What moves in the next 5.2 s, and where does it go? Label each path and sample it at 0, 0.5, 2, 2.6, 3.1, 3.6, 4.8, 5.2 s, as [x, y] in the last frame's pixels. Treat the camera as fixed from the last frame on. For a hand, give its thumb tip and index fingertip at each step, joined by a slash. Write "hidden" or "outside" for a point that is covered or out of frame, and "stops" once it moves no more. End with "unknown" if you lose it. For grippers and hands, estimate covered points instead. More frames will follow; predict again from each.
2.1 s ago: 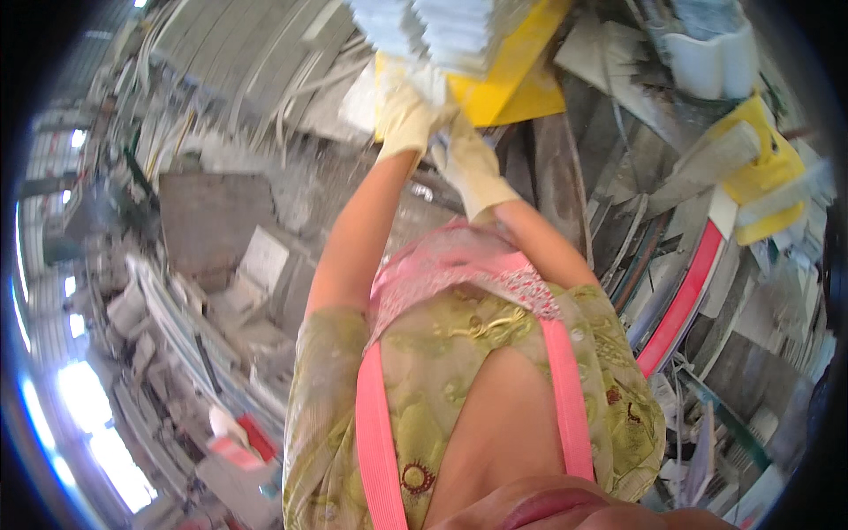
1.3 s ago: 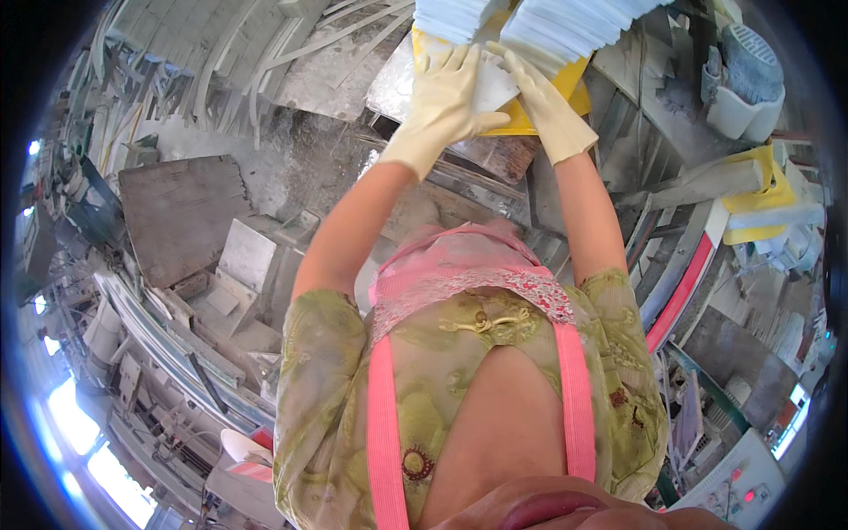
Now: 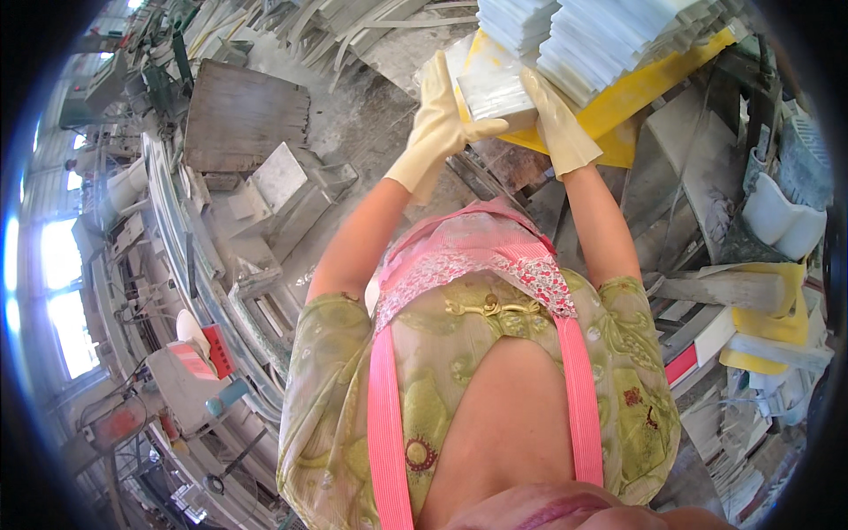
bundle of small white marble pieces: [496, 95] [496, 95] [301, 93] [253, 161] [265, 73] [359, 3] outside outside
left hand: [503, 127]/[436, 61] [519, 133]/[446, 90] [319, 107]/[306, 102] [258, 156]/[246, 172] [273, 75]/[256, 76] [352, 9]/outside outside outside

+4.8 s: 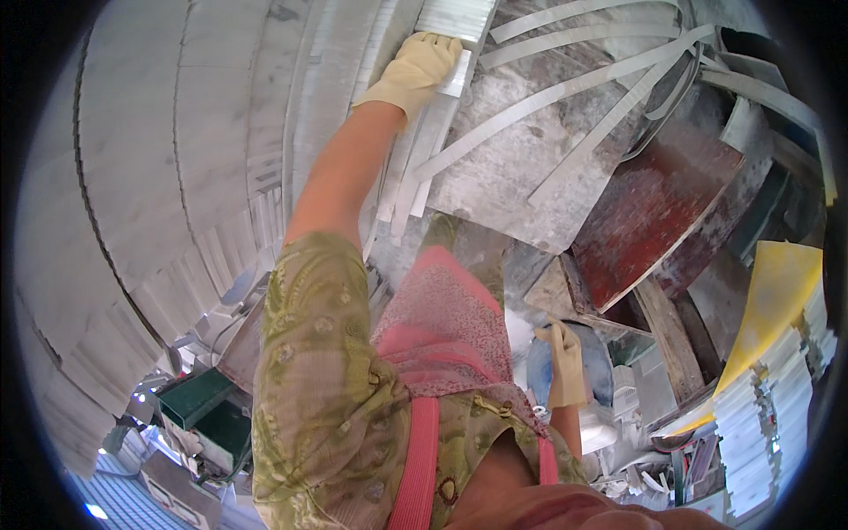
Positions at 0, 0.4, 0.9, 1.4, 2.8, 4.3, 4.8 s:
left hand: [437, 65]/[451, 46] [441, 51]/[452, 27] [406, 60]/[408, 19] [388, 60]/[380, 21] [386, 58]/[380, 22] [642, 359]/[619, 362] [682, 451]/[684, 441]
right hand: [553, 326]/[547, 321] [552, 314]/[548, 310] [544, 195]/[533, 176] [471, 45]/[480, 36] [445, 70]/[476, 61] [605, 371]/[593, 370] [611, 388]/[598, 386]

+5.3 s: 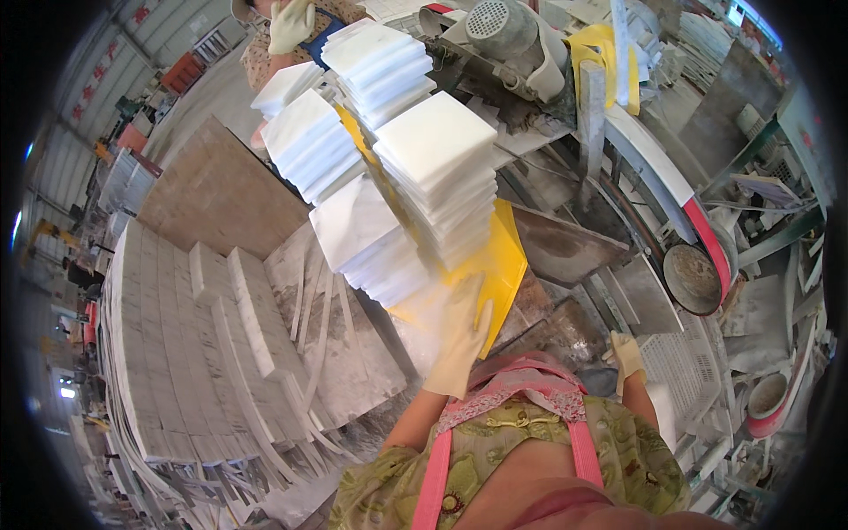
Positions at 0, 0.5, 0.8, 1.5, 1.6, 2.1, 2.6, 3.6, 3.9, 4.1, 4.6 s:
white square marble tile: [677, 189] [677, 189] [677, 189] [677, 189] [677, 189] [677, 189] [677, 189] [684, 193] [675, 188] [669, 182] [600, 199]
left hand: [486, 302]/[479, 275] [470, 296]/[450, 284] [464, 296]/[448, 292] [471, 286]/[456, 287] [471, 286]/[456, 285] [470, 285]/[454, 287] [463, 287]/[447, 286] [446, 290]/[432, 291] [449, 292]/[435, 293] [452, 291]/[443, 292] [469, 283]/[451, 281]
right hand: [612, 331]/[607, 343] [701, 240]/[713, 236] [692, 241]/[704, 235] [671, 223]/[688, 214] [671, 225]/[688, 214] [667, 233]/[686, 217] [672, 236]/[682, 215] [686, 206]/[683, 186] [671, 199]/[664, 176] [666, 193]/[660, 170] [603, 193]/[594, 199]

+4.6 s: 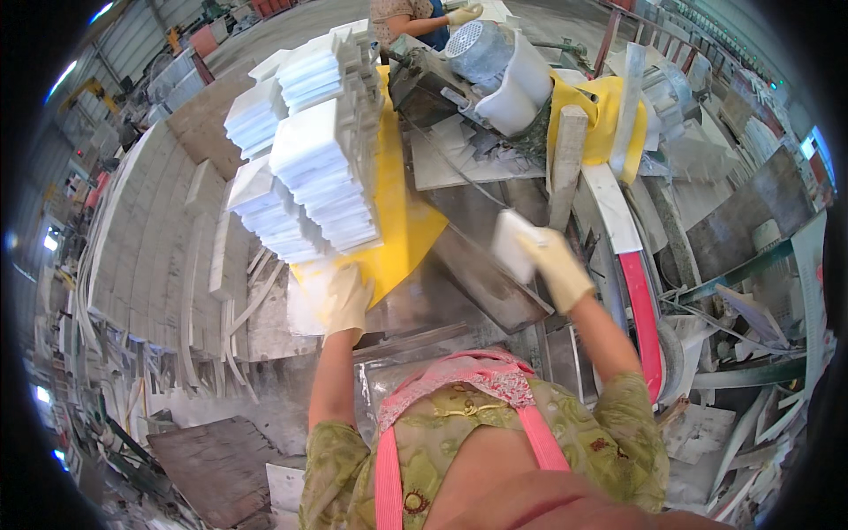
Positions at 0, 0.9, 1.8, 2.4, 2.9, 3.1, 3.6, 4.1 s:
white square marble tile: [517, 245] [346, 295] [335, 297] [333, 301] [333, 297] [336, 295] [338, 292] [328, 295]
long white marble tile: [617, 223] [617, 223] [625, 227] [630, 235] [636, 251] [637, 262] [634, 266] [640, 269]
left hand: [367, 274]/[355, 267] [336, 281]/[318, 281] [338, 286]/[323, 285] [334, 289]/[316, 287] [337, 287]/[325, 287] [339, 285]/[327, 286] [342, 280]/[331, 280] [333, 267]/[316, 257]
right hand: [520, 239]/[515, 243] [441, 278]/[437, 254] [588, 197]/[602, 188] [587, 209]/[600, 191] [595, 225]/[605, 206] [596, 233]/[607, 214] [624, 343]/[635, 290] [624, 299]/[628, 274]

